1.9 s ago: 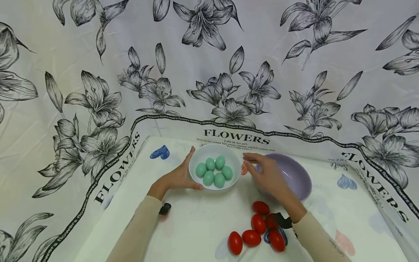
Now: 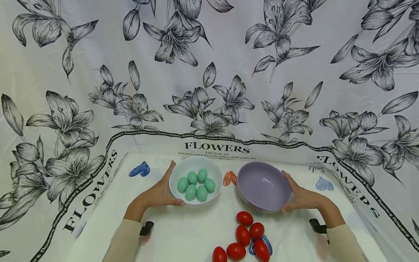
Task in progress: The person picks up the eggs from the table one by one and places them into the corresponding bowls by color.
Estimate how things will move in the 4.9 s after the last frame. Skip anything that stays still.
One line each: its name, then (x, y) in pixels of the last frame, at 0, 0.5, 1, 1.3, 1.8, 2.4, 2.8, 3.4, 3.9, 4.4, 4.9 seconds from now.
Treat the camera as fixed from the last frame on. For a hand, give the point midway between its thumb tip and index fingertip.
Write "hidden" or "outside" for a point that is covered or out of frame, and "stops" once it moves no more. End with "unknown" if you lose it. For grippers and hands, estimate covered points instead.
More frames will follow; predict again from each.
red egg: (220, 256) (220, 256) (220, 256) (220, 256) (220, 258) (218, 236) (225, 204) (257, 168) (262, 168) (261, 172) (259, 174)
left hand: (175, 183) (173, 183) (216, 247) (221, 250) outside (219, 239) (222, 208) (252, 175) (256, 175) (255, 179) (252, 183)

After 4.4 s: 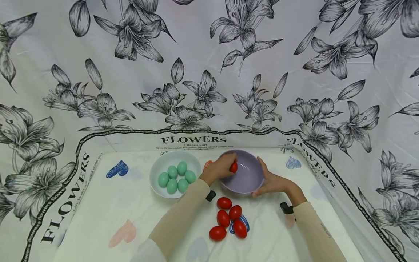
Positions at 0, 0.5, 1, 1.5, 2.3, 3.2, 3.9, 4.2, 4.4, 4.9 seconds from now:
red egg: (233, 167) (229, 170) (231, 176) stops
red egg: (225, 203) (225, 203) (225, 203) (225, 203) (224, 203) (219, 206) (220, 188) (224, 167) (228, 162) (234, 164)
left hand: (232, 169) (230, 172) (235, 172) (218, 230) (216, 206) (218, 212) (218, 191) (224, 171) (227, 165) (234, 166)

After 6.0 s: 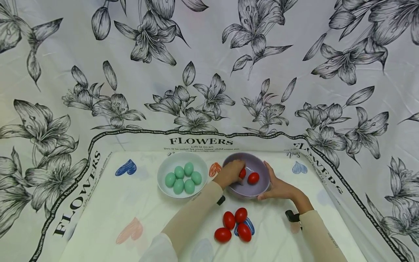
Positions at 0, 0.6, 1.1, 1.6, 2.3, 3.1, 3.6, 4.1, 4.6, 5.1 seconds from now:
red egg: (228, 220) (228, 220) (228, 220) (228, 221) (228, 217) (230, 188) (234, 169) (237, 168) (239, 172) (240, 174)
left hand: (240, 177) (243, 174) (228, 208) (230, 220) (228, 215) (230, 188) (234, 170) (236, 170) (238, 173) (238, 176)

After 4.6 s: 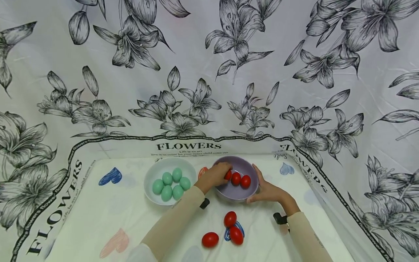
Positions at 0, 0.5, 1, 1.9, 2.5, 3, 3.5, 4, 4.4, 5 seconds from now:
red egg: (210, 239) (210, 239) (210, 239) (210, 239) (210, 239) (206, 238) (208, 227) (215, 193) (230, 183) (242, 185)
left hand: (227, 176) (226, 179) (228, 178) (212, 222) (206, 243) (206, 243) (207, 230) (213, 197) (228, 184) (240, 188)

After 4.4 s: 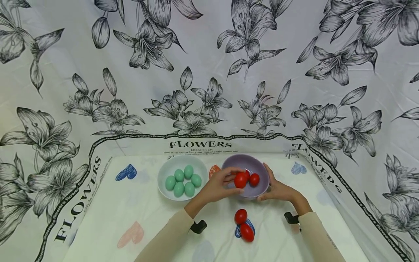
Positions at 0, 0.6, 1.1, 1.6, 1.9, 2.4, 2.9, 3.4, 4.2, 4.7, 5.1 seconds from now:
red egg: (241, 180) (252, 183) (252, 186) (254, 185) (253, 185) (246, 183) stops
left hand: (239, 182) (251, 187) (251, 190) (252, 188) (252, 187) (250, 183) (231, 176) (193, 199) (236, 217) (238, 220) (234, 212)

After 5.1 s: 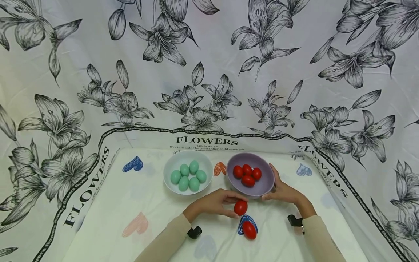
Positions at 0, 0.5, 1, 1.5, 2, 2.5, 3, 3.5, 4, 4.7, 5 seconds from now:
red egg: (240, 207) (235, 178) (240, 172) (244, 176) (245, 179) (247, 180) (247, 182) (246, 182) stops
left hand: (239, 210) (233, 180) (241, 174) (244, 179) (242, 181) (244, 182) (242, 183) (243, 183) (246, 175) (209, 180) (228, 209)

